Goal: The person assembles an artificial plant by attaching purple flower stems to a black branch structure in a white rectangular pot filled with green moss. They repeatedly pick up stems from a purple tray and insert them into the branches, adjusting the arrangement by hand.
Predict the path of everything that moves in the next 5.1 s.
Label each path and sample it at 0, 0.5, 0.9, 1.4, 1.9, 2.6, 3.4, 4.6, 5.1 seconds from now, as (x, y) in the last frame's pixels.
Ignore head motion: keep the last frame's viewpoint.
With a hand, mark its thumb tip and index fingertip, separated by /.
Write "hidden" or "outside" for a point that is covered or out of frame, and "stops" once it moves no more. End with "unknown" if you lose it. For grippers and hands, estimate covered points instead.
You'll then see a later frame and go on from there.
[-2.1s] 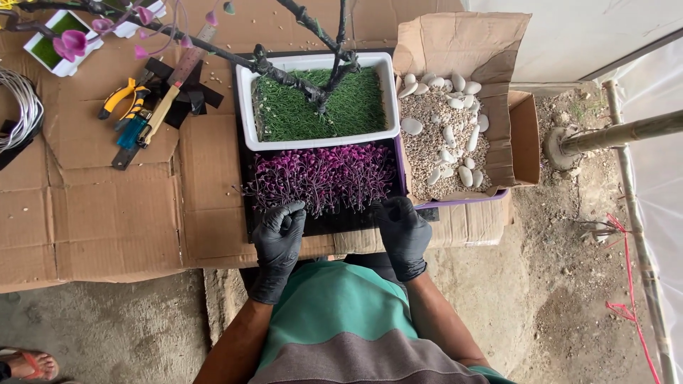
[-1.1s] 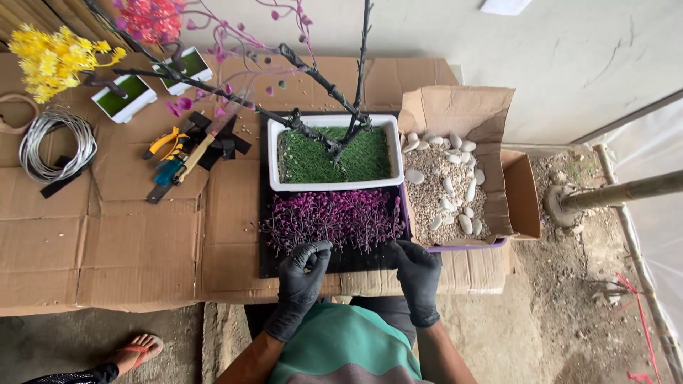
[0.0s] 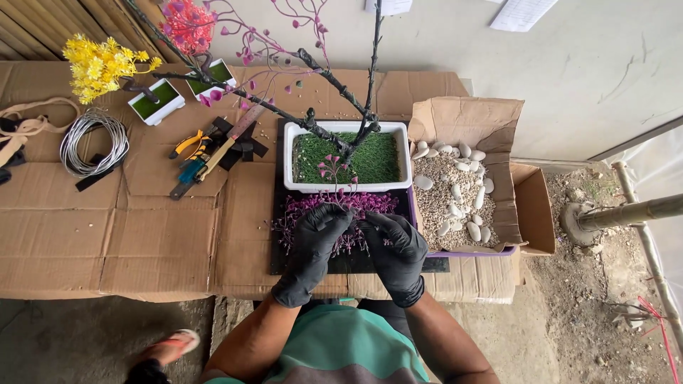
purple flower stem: (336, 176) (349, 153) (317, 172) (337, 128) (304, 84) (286, 77) (280, 77) (276, 79) (273, 79)
left hand: (353, 212)/(352, 213) (357, 191)/(357, 185) (352, 199)/(351, 197) (357, 162)/(361, 155) (339, 114)/(350, 107) (340, 100)/(355, 93) (347, 101)/(361, 93) (345, 87)/(349, 82) (341, 87)/(342, 83)
right hand: (366, 220)/(368, 214) (372, 200)/(375, 198) (366, 207)/(371, 206) (368, 172)/(369, 174) (368, 121)/(376, 111) (360, 104)/(365, 98) (348, 91)/(354, 92) (354, 100)/(359, 93) (352, 99)/(359, 95)

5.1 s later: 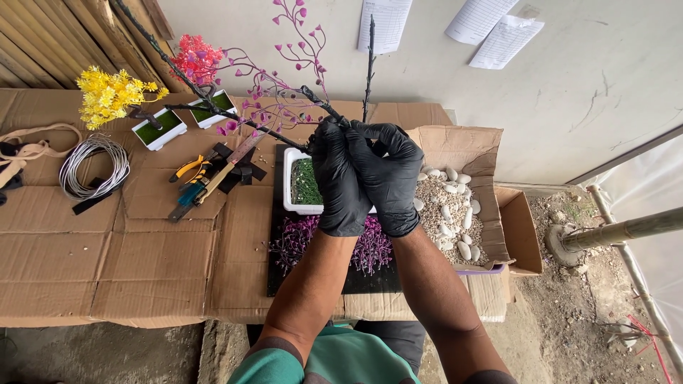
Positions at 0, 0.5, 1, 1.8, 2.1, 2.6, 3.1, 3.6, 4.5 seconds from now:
purple flower stem: (276, 114) (280, 113) (280, 113) (282, 113) (279, 119) (278, 132) (279, 127) (284, 122) (291, 120)
left hand: (337, 120)/(337, 117) (342, 119)/(339, 119) (336, 124)/(341, 121) (323, 133)/(342, 122) (316, 141)/(337, 127) (317, 146)/(340, 135) (331, 126)/(344, 123) (339, 124)/(349, 116) (357, 180)/(354, 161)
right hand: (348, 132)/(354, 128) (345, 130)/(350, 125) (350, 132)/(350, 126) (350, 130)/(350, 127) (349, 131)/(350, 128) (349, 131)/(351, 127) (349, 135)/(352, 128) (348, 136)/(355, 123) (386, 190)/(400, 171)

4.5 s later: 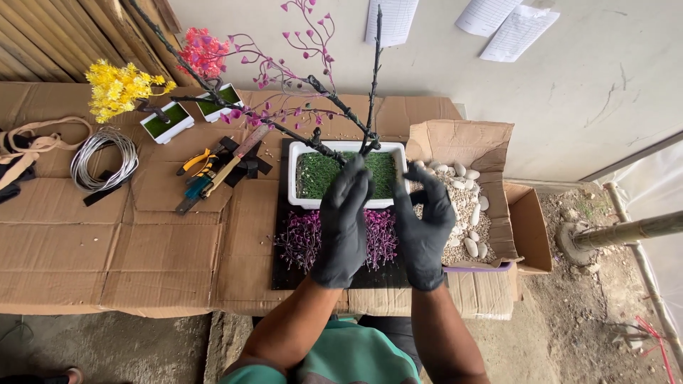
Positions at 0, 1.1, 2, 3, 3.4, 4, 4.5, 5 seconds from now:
purple flower stem: hidden hidden hidden (355, 240) (385, 193) (387, 26) (356, 28) (343, 35)
left hand: (361, 174)/(358, 155) (356, 277)/(360, 264) (370, 253)/(366, 241) (367, 258)/(369, 251) (374, 230)/(379, 218) (356, 145)/(353, 120) (367, 120)/(362, 113) (361, 127)/(358, 122)
right hand: (391, 185)/(406, 165) (369, 262)/(375, 260) (377, 256)/(380, 260) (358, 269)/(358, 273) (374, 245)/(379, 242) (360, 94)/(364, 96) (354, 99)/(359, 97) (354, 102)/(358, 98)

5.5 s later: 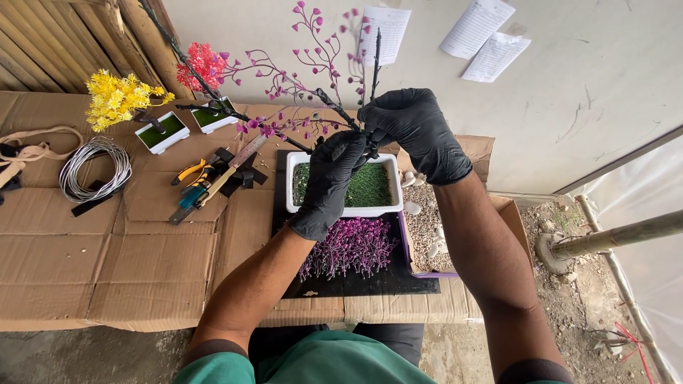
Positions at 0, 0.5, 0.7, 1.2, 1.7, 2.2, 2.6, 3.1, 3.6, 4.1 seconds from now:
purple flower stem: (357, 55) (351, 56) (348, 57) (339, 62) (359, 58) (350, 61) (362, 60) (349, 61) (351, 71) (351, 71)
left hand: (363, 140)/(360, 132) (366, 138)/(362, 131) (367, 137)/(361, 131) (370, 136)/(364, 131) (370, 138)/(363, 132) (372, 137)/(365, 131) (373, 135)/(366, 130) (367, 144)/(364, 137) (348, 271)/(359, 228) (357, 280)/(359, 279)
right hand: (359, 114)/(361, 111) (360, 115)/(362, 111) (360, 115)/(363, 111) (356, 123)/(359, 117) (356, 122)/(360, 117) (354, 122)/(361, 118) (355, 120)/(360, 119) (365, 119)/(370, 116) (365, 298)/(345, 242) (334, 327)/(308, 277)

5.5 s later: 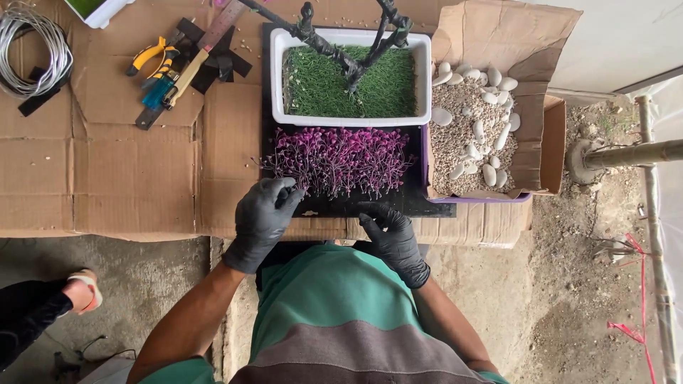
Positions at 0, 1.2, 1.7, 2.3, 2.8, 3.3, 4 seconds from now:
purple flower stem: hidden (300, 168) (326, 179) (360, 156) (369, 128) (445, 140) outside
left hand: (300, 192)/(291, 183) (282, 171)/(280, 167) (309, 187)/(309, 184) (329, 190)/(320, 178) (326, 183)/(330, 179) (392, 174)/(394, 167) (399, 104)/(376, 47)
right hand: (360, 215)/(358, 204) (348, 220)/(346, 214) (331, 180)/(331, 174) (354, 168)/(361, 178) (378, 174)/(368, 163) (383, 172)/(396, 168) (434, 10)/(437, 24)

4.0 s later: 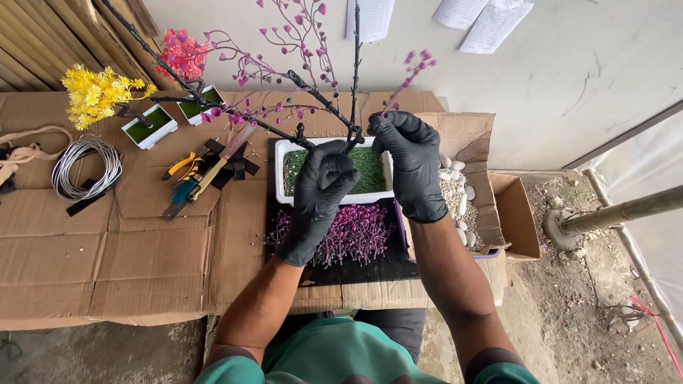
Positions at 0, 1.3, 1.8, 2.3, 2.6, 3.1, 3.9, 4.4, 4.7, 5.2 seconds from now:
purple flower stem: (407, 79) (383, 76) (385, 67) (394, 71) (407, 89) (396, 107) stops
left hand: (360, 173)/(341, 141) (362, 132)/(357, 126) (366, 129)/(358, 124) (366, 129)/(355, 123) (366, 130)/(356, 122) (362, 141)/(353, 120) (280, 264)/(278, 262) (276, 249)/(274, 241) stops
right hand: (368, 119)/(372, 125) (360, 117)/(362, 121) (360, 118)/(364, 120) (364, 125)/(367, 125) (360, 126)/(364, 126) (369, 171)/(372, 169) (292, 270)/(300, 270) (290, 266)/(298, 268) (293, 267)/(301, 263) (326, 257)/(328, 263)

